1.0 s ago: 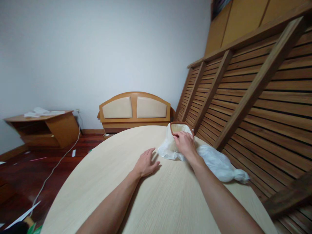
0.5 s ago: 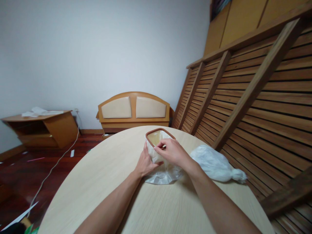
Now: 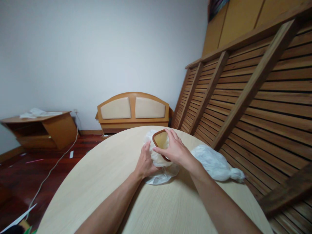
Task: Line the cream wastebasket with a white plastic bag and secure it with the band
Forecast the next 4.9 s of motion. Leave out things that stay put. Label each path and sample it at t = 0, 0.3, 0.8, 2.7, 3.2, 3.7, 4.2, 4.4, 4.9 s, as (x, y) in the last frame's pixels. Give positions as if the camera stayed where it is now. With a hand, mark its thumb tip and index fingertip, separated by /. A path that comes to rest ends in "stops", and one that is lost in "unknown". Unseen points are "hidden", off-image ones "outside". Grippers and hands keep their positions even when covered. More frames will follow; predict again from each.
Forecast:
cream wastebasket: (159, 153) (160, 154) (160, 152) (148, 144) (160, 146) stops
brown square band: (164, 146) (167, 148) (169, 142) (184, 150) stops
empty white plastic bag: (159, 162) (160, 162) (160, 160) (152, 149) (164, 148) (151, 143) (153, 144) (155, 146) (155, 148)
left hand: (162, 164)/(150, 142) (164, 166)/(153, 143) (163, 164)/(151, 142) (152, 150)/(132, 139) (161, 162)/(146, 140) unknown
right hand: (154, 147)/(164, 129) (156, 146)/(167, 129) (158, 140)/(169, 124) (170, 137)/(167, 152) (174, 130)/(173, 131) (153, 155)/(148, 156) (162, 152)/(160, 152) (166, 144)/(159, 142) (155, 154)/(148, 155)

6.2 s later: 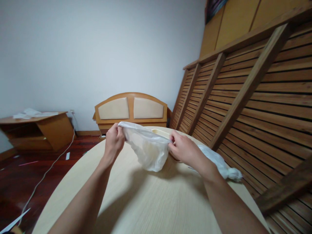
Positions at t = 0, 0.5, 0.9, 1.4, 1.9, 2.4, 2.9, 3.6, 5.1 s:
empty white plastic bag: (148, 146) (152, 147) (148, 143) (157, 137) (160, 129) (163, 133) (164, 134) (133, 151) (129, 153)
white plastic bag with paper scraps: (216, 162) (216, 162) (216, 162) (216, 162) (216, 162) (216, 162) (216, 162) (216, 162) (207, 165)
left hand: (121, 125)/(123, 132) (129, 127)/(129, 126) (118, 122)/(118, 119) (121, 126)/(115, 122) (117, 122)/(113, 118) (123, 127)/(124, 122) (128, 126)/(127, 120) (123, 132)/(120, 145) (123, 142)/(119, 146)
right hand: (172, 144)/(171, 143) (175, 125)/(178, 132) (170, 129)/(173, 133) (187, 128)/(184, 114) (201, 123)/(199, 124) (197, 127)/(200, 115) (196, 124)/(195, 120) (154, 160)/(157, 123) (201, 145)/(202, 144)

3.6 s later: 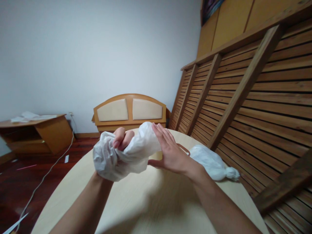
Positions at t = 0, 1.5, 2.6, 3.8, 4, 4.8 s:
empty white plastic bag: (127, 153) (126, 154) (114, 164) stops
white plastic bag with paper scraps: (211, 163) (204, 164) (198, 183) (191, 201) (192, 201) (166, 186)
left hand: (114, 135)/(114, 147) (119, 144)/(116, 148) (170, 181)/(174, 173) (169, 175)/(170, 176) (183, 199)/(182, 175) (162, 148)/(159, 149)
right hand: (149, 161)/(151, 124) (197, 145)/(199, 144) (192, 167)/(194, 162) (177, 166)/(180, 164) (188, 172)/(187, 167) (161, 154)/(161, 140)

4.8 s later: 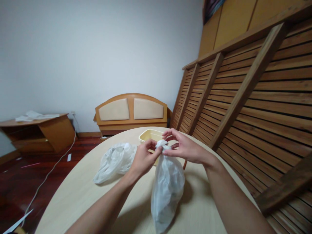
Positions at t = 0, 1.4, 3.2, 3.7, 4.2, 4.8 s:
cream wastebasket: (150, 138) (150, 138) (154, 149) (144, 173) (143, 175) (142, 176)
white plastic bag with paper scraps: (167, 184) (164, 169) hidden (134, 142) (145, 148) (143, 149)
left hand: (164, 147)/(160, 148) (165, 145)/(158, 140) unknown
right hand: (163, 152)/(162, 139) (165, 135)/(163, 134) (155, 154)/(154, 155) (152, 164)/(154, 152) (155, 165)/(150, 146) (150, 159)/(153, 165)

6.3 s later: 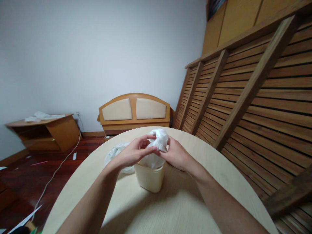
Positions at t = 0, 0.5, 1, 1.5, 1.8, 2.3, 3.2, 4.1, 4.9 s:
white plastic bag with paper scraps: (156, 150) (153, 149) (157, 170) (164, 168) (156, 157) (158, 142) (153, 144) (151, 151) (148, 160)
left hand: (157, 147)/(158, 140) (159, 152)/(159, 135) (158, 160)/(161, 135) (155, 152)/(155, 138) (145, 136)/(145, 136) (136, 137)/(140, 134) (138, 124)/(135, 125) (152, 140)/(149, 138) (134, 134)/(134, 134)
right hand: (154, 151)/(153, 140) (155, 148)/(154, 140) (164, 143)/(158, 138) (165, 142)/(169, 142) (175, 147)/(162, 136) (179, 123)/(176, 128) (175, 132)/(174, 124) (162, 145)/(162, 137) (163, 155)/(164, 155)

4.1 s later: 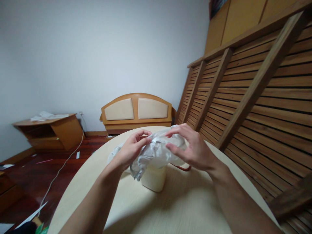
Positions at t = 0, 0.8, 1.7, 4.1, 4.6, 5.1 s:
cream wastebasket: (154, 176) (154, 176) (155, 175) hidden (160, 180) (160, 181)
white plastic bag with paper scraps: (155, 151) (151, 160) (157, 170) (164, 183) (160, 186) (161, 189)
left hand: (156, 140)/(152, 138) (137, 134)/(137, 133) (156, 191)/(146, 158) unknown
right hand: (166, 144)/(165, 137) (167, 154)/(167, 154) (167, 203)/(162, 168) (178, 159)/(178, 157) (170, 190)/(168, 154) (178, 169)/(171, 153)

